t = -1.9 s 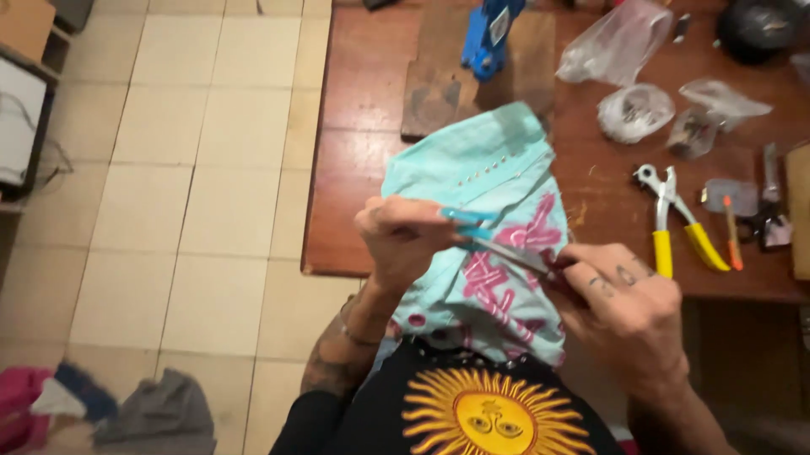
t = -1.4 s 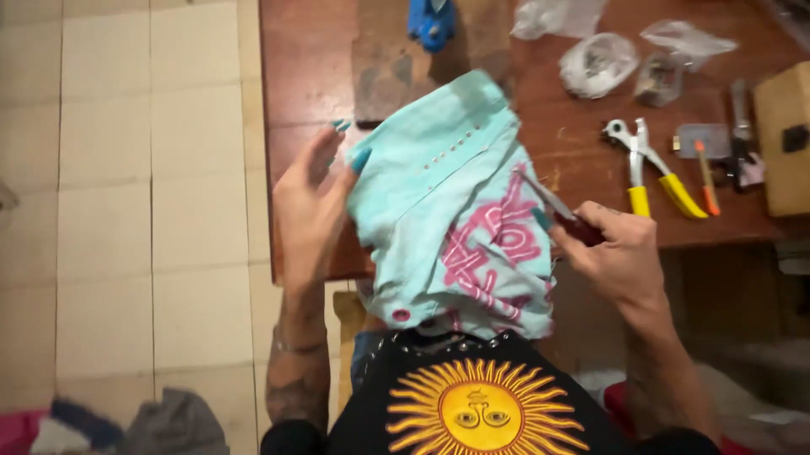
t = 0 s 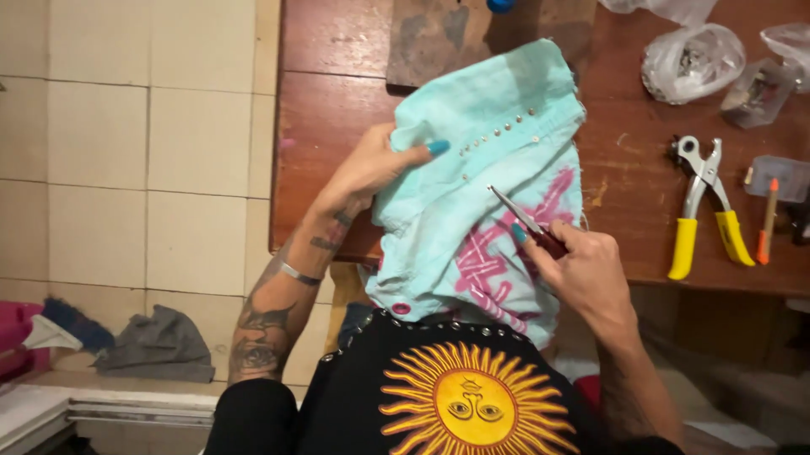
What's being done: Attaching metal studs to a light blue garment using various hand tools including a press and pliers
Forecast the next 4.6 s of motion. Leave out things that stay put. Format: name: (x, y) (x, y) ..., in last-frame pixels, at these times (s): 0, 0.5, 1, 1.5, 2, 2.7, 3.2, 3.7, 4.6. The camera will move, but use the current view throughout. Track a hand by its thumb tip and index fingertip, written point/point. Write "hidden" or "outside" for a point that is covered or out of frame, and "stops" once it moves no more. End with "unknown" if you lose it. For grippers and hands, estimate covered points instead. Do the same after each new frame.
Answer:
light blue garment with pink print: (478, 196) (481, 179) (482, 167) (484, 163) (479, 169) (489, 195) (491, 207) (490, 207) (518, 236)
red-handled needle-nose pliers: (537, 230) (535, 217) (528, 219) (522, 222) (586, 201) (638, 162) (616, 203) (637, 203) (637, 203)
yellow-handled rotary hole punch pliers: (704, 196) (704, 196) (704, 196) (704, 196) (704, 196) (704, 196) (704, 196) (704, 196) (734, 184)
small metal stud: (491, 187) (490, 174) (483, 178) (476, 182) (547, 146) (610, 124) stops
left hand: (436, 155)/(430, 140) (447, 152)/(426, 118) (442, 153)/(424, 123) (444, 142)/(421, 118) (430, 150)/(400, 125) (471, 182)/(479, 132) (379, 179)/(363, 151) (412, 169)/(402, 141) (461, 160)/(457, 120)
right hand: (522, 242)/(549, 255) (524, 231)/(550, 243) (522, 223)/(545, 235) (516, 226)/(541, 235) (572, 204)/(596, 217) (653, 182)/(669, 192) (619, 222)/(645, 233) (674, 234)/(714, 233) (728, 221)/(742, 238)

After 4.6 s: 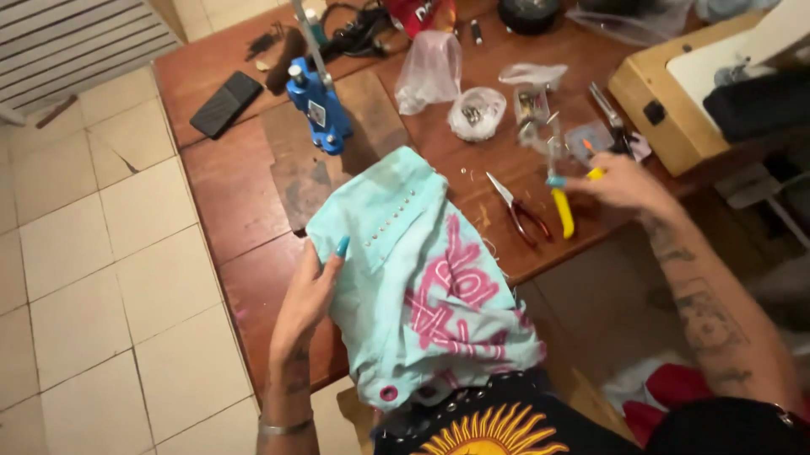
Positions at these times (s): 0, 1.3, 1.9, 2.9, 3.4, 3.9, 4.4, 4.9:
light blue garment with pink print: (418, 278) (401, 257) (385, 284) (373, 378) outside outside outside outside
yellow-handled rotary hole punch pliers: (559, 164) (465, 280) (475, 307) (450, 252) (407, 303) (509, 302) (454, 311) (464, 290)
left hand: (342, 250)/(336, 229) (457, 282)/(479, 276) (301, 286)/(307, 283) (377, 380)/(366, 344) (329, 444)/outside (361, 389)/(334, 372) (385, 407)/(358, 402) (367, 395)/(318, 399)
right hand: (563, 188)/(588, 192) (460, 346)/(439, 294) (477, 371)/(454, 339) (473, 217)/(428, 204) (431, 232)/(341, 276) (548, 276)/(475, 262) (486, 290)/(417, 295) (487, 258)/(418, 267)

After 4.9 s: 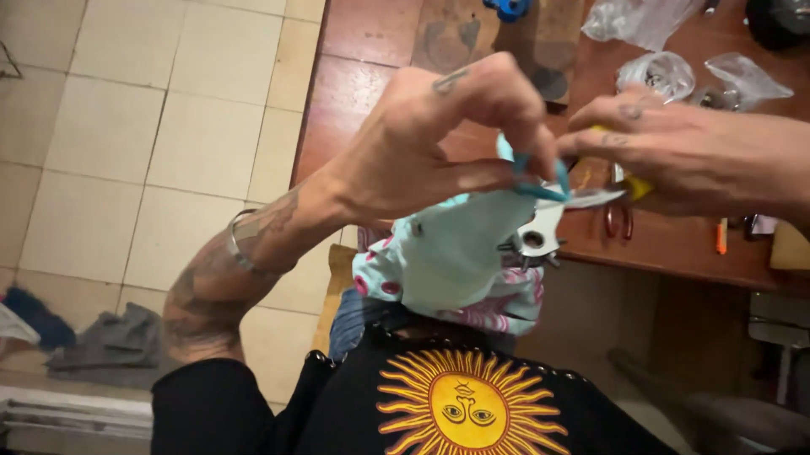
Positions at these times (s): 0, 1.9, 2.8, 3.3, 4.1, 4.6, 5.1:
light blue garment with pink print: (456, 253) (482, 234) (614, 252) (456, 214) (473, 200) (451, 181) (433, 166)
yellow-handled rotary hole punch pliers: (563, 206) (511, 216) (770, 264) (493, 164) (575, 246) (698, 213) (561, 102)
left hand: (544, 186)/(534, 141) (447, 165)/(445, 150) (660, 204)/(683, 195) (440, 159)/(433, 148) (540, 117)/(515, 137) unknown
right hand: (630, 182)/(560, 148) (589, 194)/(513, 156) (784, 240)/(734, 177) (531, 160)/(497, 132) (630, 262)/(575, 209) (733, 313)/(726, 301) (598, 19)/(594, 54)

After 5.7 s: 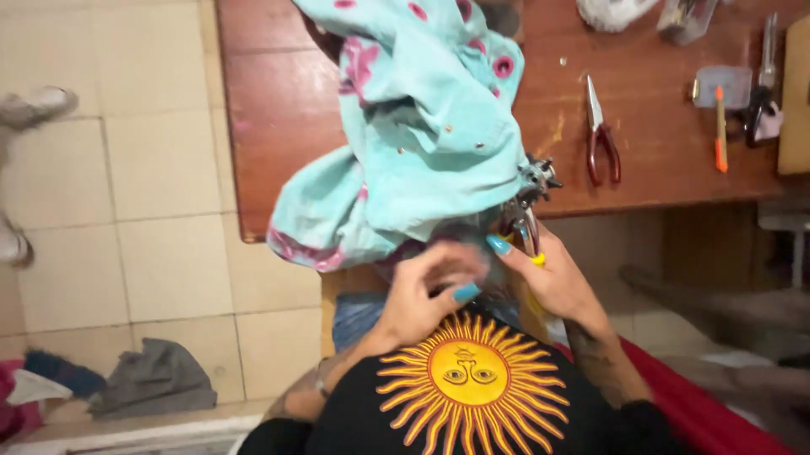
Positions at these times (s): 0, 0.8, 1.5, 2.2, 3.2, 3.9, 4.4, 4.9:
light blue garment with pink print: (418, 139) (398, 147) (392, 160) (397, 164) (386, 168) (375, 160) stops
yellow-handled rotary hole punch pliers: (526, 215) (492, 227) (491, 223) (484, 228) (461, 218) (455, 219) (453, 226) (481, 221)
left hand: (474, 295)/(478, 254) (435, 170)/(404, 146) (439, 213)/(395, 188) (413, 211)/(385, 188) (429, 226)/(392, 192) (374, 196)/(373, 182) (410, 188)/(380, 172) (443, 197)/(395, 171)
right hand: (493, 249)/(492, 233) (481, 264)/(472, 230) (473, 253)/(469, 244) (471, 259)/(469, 251) (449, 242)/(467, 237) (455, 254)/(463, 237) (444, 255)/(452, 235) (478, 264)/(465, 223)

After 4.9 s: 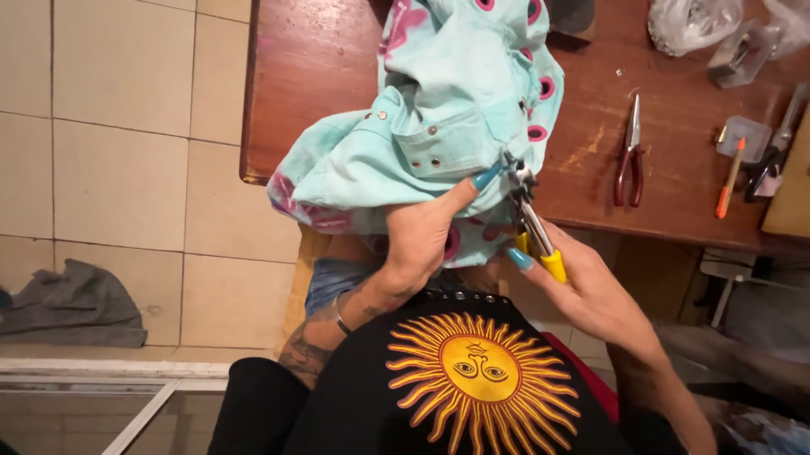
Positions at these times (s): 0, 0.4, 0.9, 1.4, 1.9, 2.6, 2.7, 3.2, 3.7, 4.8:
light blue garment with pink print: (430, 126) (432, 127) (430, 130) (427, 120) (423, 135) (421, 140) (418, 135) (419, 139) (412, 134) (407, 130)
yellow-handled rotary hole punch pliers: (528, 217) (522, 207) (507, 195) (506, 208) (502, 205) (500, 203) (505, 197) (507, 187) (486, 194) (489, 193)
left hand: (493, 183)/(439, 141) (487, 189)/(433, 160) (510, 197)/(462, 195) (423, 159)/(425, 139) (462, 151)/(398, 119) (447, 182)/(388, 150) (445, 182)/(389, 151) (449, 191)/(400, 161) (432, 165)/(423, 201) (448, 162)/(399, 139)
right hand: (516, 261)/(508, 216) (526, 252)/(515, 199) (511, 244)/(513, 199) (489, 245)/(486, 230) (488, 240)/(492, 235) (496, 241)/(486, 208) (505, 236)/(492, 202) (515, 222)/(502, 203) (476, 229)/(477, 212) (464, 222)/(470, 222)

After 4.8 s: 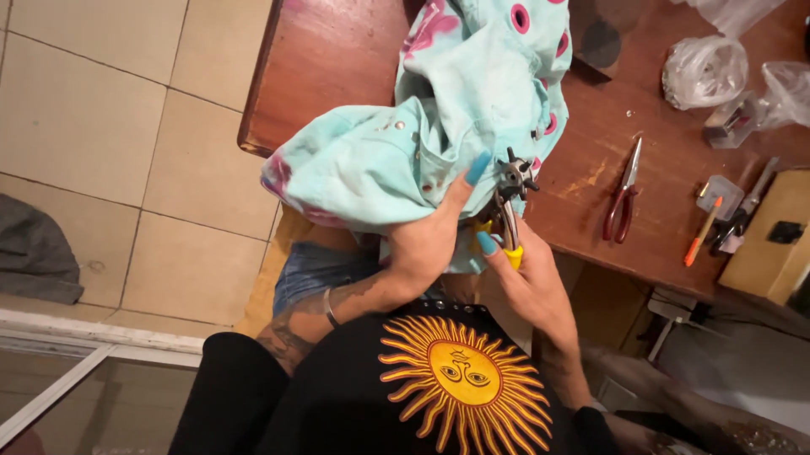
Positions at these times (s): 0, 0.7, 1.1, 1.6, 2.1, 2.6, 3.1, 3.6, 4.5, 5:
light blue garment with pink print: (437, 133) (428, 134) (426, 134) (423, 139) (422, 142) (426, 131) (430, 129) (424, 130) (428, 135) (431, 132)
yellow-handled rotary hole punch pliers: (506, 211) (496, 214) (495, 209) (492, 207) (495, 205) (489, 210) (491, 213) (491, 217) (496, 211) (499, 206)
left hand: (473, 173)/(424, 140) (471, 189)/(447, 164) (462, 185)/(423, 156) (461, 191)/(422, 165) (466, 188)/(416, 167) (465, 167)/(442, 162) (467, 170)/(415, 146) (445, 174)/(412, 150) (455, 188)/(440, 158) (455, 185)/(450, 161)
right hand: (477, 236)/(480, 237) (476, 246)/(478, 243) (476, 241)/(477, 241) (468, 240)/(470, 248) (474, 240)/(489, 244) (466, 242)/(476, 245) (473, 243)/(486, 251) (466, 242)/(472, 263) (480, 238)/(473, 248) (483, 238)/(474, 236)

